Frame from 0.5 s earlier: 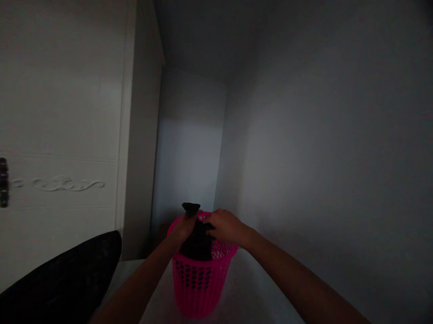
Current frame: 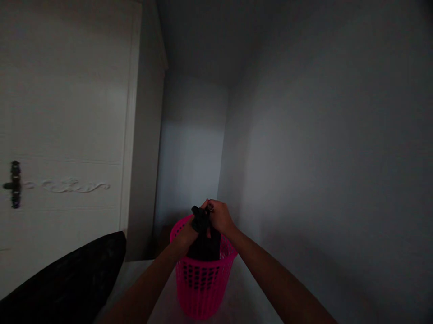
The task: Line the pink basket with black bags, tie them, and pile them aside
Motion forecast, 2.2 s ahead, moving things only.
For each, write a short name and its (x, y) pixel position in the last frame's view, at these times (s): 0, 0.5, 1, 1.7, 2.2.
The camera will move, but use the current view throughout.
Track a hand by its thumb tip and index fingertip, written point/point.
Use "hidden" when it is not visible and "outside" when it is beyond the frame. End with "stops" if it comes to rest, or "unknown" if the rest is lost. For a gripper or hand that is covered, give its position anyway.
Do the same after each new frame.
left hand: (209, 214)/(213, 218) (206, 213)/(209, 211) (204, 222)/(204, 218) (203, 220)/(205, 217) (203, 214)/(205, 217)
right hand: (205, 212)/(204, 213) (201, 232)/(195, 222) (200, 231)/(197, 228) (203, 231)/(205, 210) (202, 237)/(200, 207)

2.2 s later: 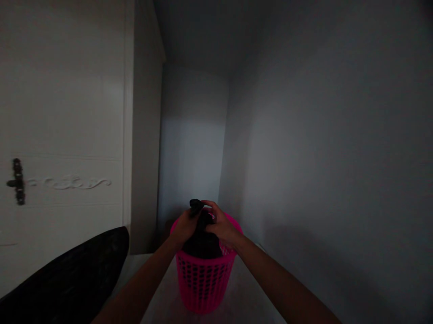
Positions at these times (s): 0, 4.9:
black plastic bag: (202, 239) (273, 274)
right hand: (203, 232)/(201, 203) (241, 270)/(237, 278)

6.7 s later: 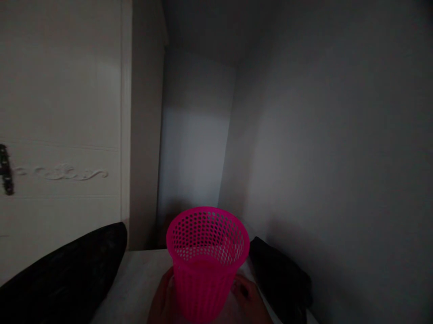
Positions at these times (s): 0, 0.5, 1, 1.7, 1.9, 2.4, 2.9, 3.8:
black plastic bag: (72, 273) (72, 273) (72, 273) (72, 273) hidden hidden hidden (211, 216)
right hand: (232, 284)/(226, 279) (231, 284)/(226, 279) (232, 283)/(227, 282) (235, 279)/(230, 282) (235, 281)/(230, 284) (236, 281)/(230, 283) (254, 295)/(241, 282) (243, 195)/(240, 190)

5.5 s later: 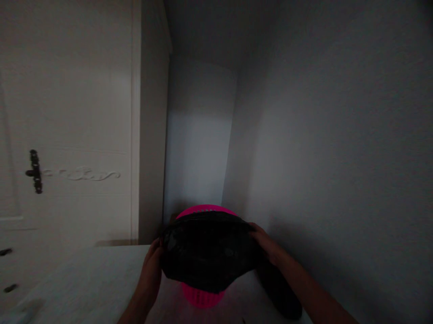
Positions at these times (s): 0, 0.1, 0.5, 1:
right hand: (248, 235)/(241, 225) (248, 229)/(243, 218) (233, 212)/(230, 211) (232, 215)/(231, 214)

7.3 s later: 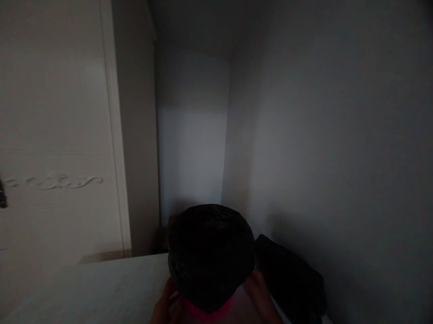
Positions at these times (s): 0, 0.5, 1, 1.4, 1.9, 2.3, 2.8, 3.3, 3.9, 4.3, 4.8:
left hand: (183, 293)/(182, 274) (181, 294)/(181, 275) (181, 293)/(182, 275) (184, 294)/(183, 273) (185, 293)/(184, 274) (184, 293)/(183, 274) (183, 294)/(183, 274) (185, 293)/(183, 274) (184, 293)/(183, 273) (184, 291)/(180, 273) (183, 285)/(158, 266)
right hand: (245, 271)/(237, 268) (245, 271)/(237, 269) (243, 271)/(237, 269) (244, 271)/(239, 268) (243, 270)/(237, 269) (245, 272)/(239, 270) (244, 271)/(239, 267) (243, 270)/(238, 270) (244, 272)/(240, 268) (243, 271)/(238, 268) (250, 261)/(243, 258)

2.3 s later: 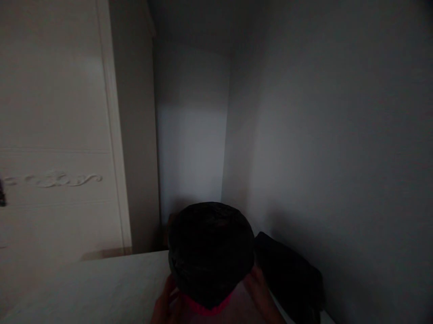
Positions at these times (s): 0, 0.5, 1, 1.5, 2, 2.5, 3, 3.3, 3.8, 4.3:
black plastic bag: (211, 253) (211, 253) (211, 253) (211, 253) (211, 253) (209, 246) (212, 238) (214, 233) stops
left hand: (185, 290)/(183, 271) (183, 290)/(183, 271) (185, 289)/(183, 271) (185, 289)/(183, 270) (184, 287)/(181, 270) (184, 282)/(158, 263) (189, 258)/(172, 237) (190, 243)/(184, 237) (195, 220)/(191, 232) (176, 217)/(176, 220)
right hand: (245, 268)/(238, 266) (244, 268)/(238, 264) (243, 267)/(238, 266) (244, 268)/(239, 264) (242, 268)/(238, 265) (249, 258)/(243, 255) unknown

